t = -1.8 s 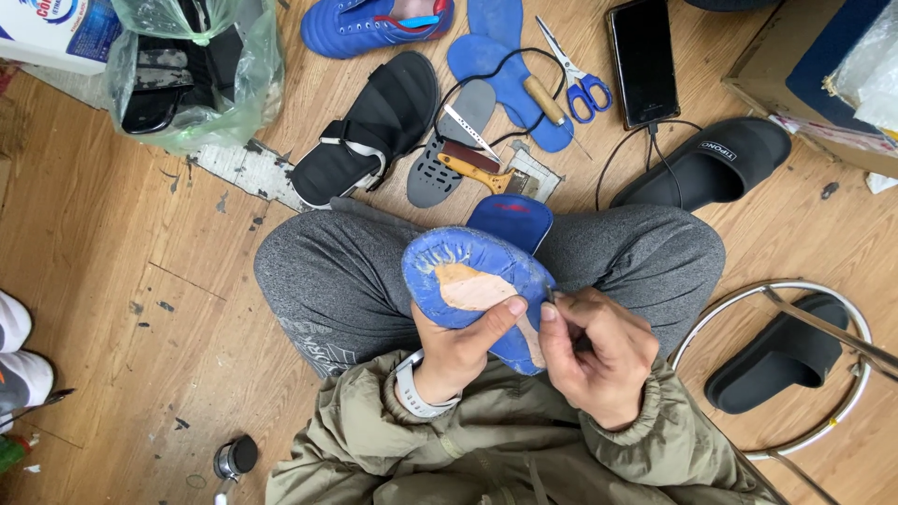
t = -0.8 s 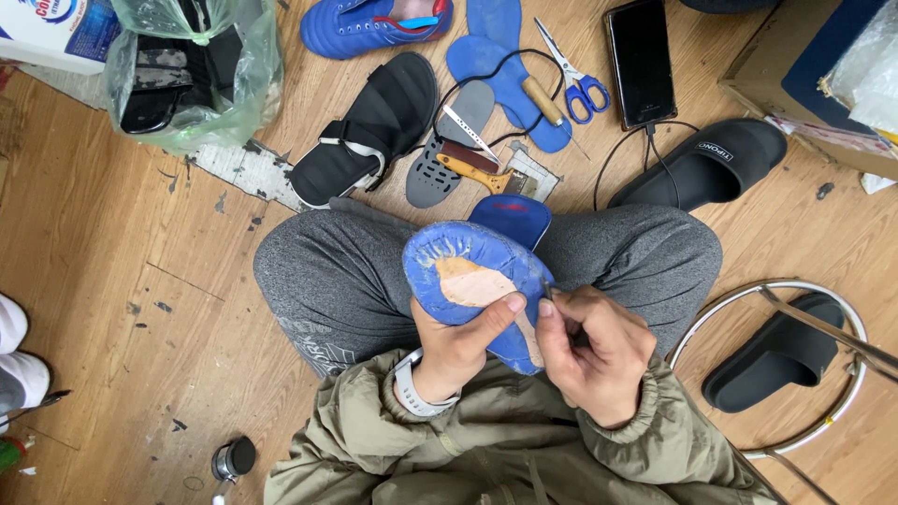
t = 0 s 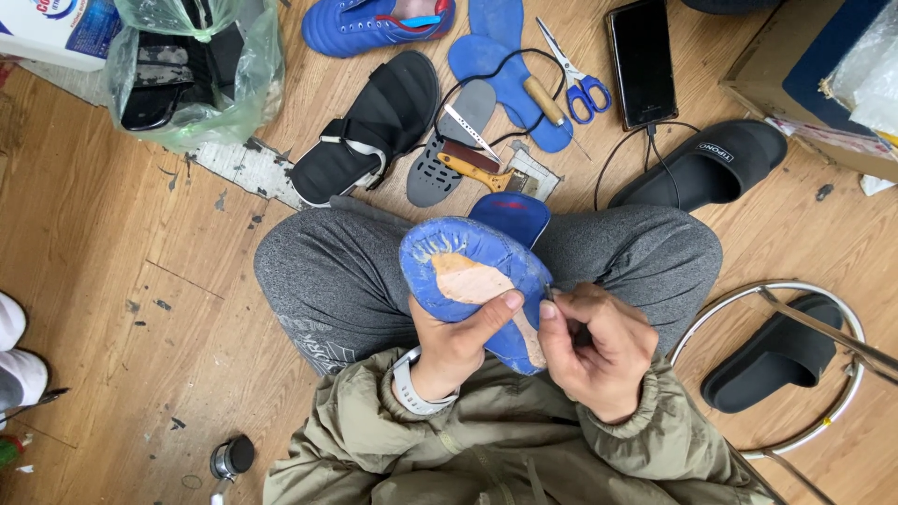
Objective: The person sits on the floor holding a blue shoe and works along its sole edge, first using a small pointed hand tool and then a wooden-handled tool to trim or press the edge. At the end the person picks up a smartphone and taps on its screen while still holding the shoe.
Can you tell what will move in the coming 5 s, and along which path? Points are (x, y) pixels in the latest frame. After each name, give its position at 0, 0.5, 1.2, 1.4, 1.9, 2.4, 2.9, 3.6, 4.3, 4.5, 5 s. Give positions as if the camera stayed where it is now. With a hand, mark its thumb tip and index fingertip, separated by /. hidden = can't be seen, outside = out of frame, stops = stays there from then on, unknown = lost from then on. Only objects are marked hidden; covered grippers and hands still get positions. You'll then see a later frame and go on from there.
small pointed metal tool: (547, 290) (542, 287) (547, 288) (544, 294) (540, 281) (539, 277) stops
left hand: (513, 304)/(500, 275) (513, 300)/(501, 273) (520, 311)/(486, 280) (521, 313)/(482, 283) (521, 303)/(483, 280) stops
right hand: (544, 304)/(557, 309) (540, 302)/(549, 306) (565, 291)/(547, 280) (555, 296)/(536, 270) (551, 285)/(532, 263) (551, 282)/(533, 260) (550, 280)/(535, 251) (546, 278)/(530, 251) stops

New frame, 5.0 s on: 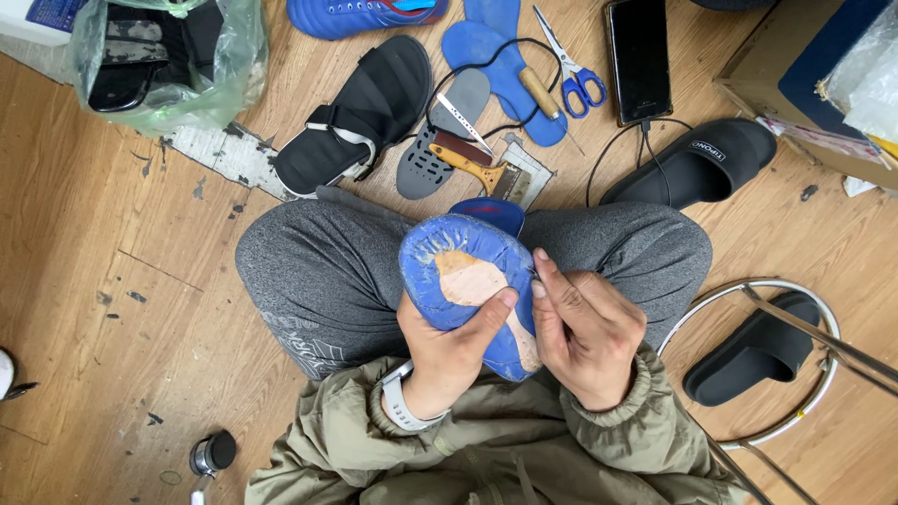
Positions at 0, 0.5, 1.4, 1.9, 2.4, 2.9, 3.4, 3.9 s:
left hand: (521, 299)/(483, 277) (521, 296)/(482, 277) (524, 299)/(488, 281) (524, 298)/(488, 280) (523, 297)/(488, 283) (524, 297)/(491, 282) (521, 297)/(486, 283) (528, 307)/(495, 293)

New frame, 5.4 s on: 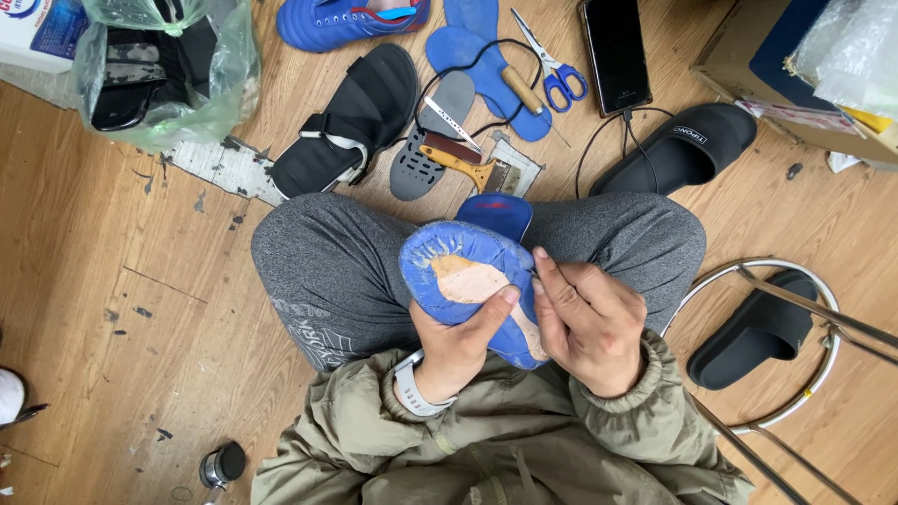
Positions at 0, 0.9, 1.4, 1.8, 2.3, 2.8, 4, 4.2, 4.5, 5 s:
left hand: (521, 294)/(494, 287) (519, 295)/(491, 280) (521, 298)/(492, 283) (518, 302)/(491, 286) (520, 307)/(486, 290) (531, 309)/(495, 285) (525, 291)/(488, 269) stops

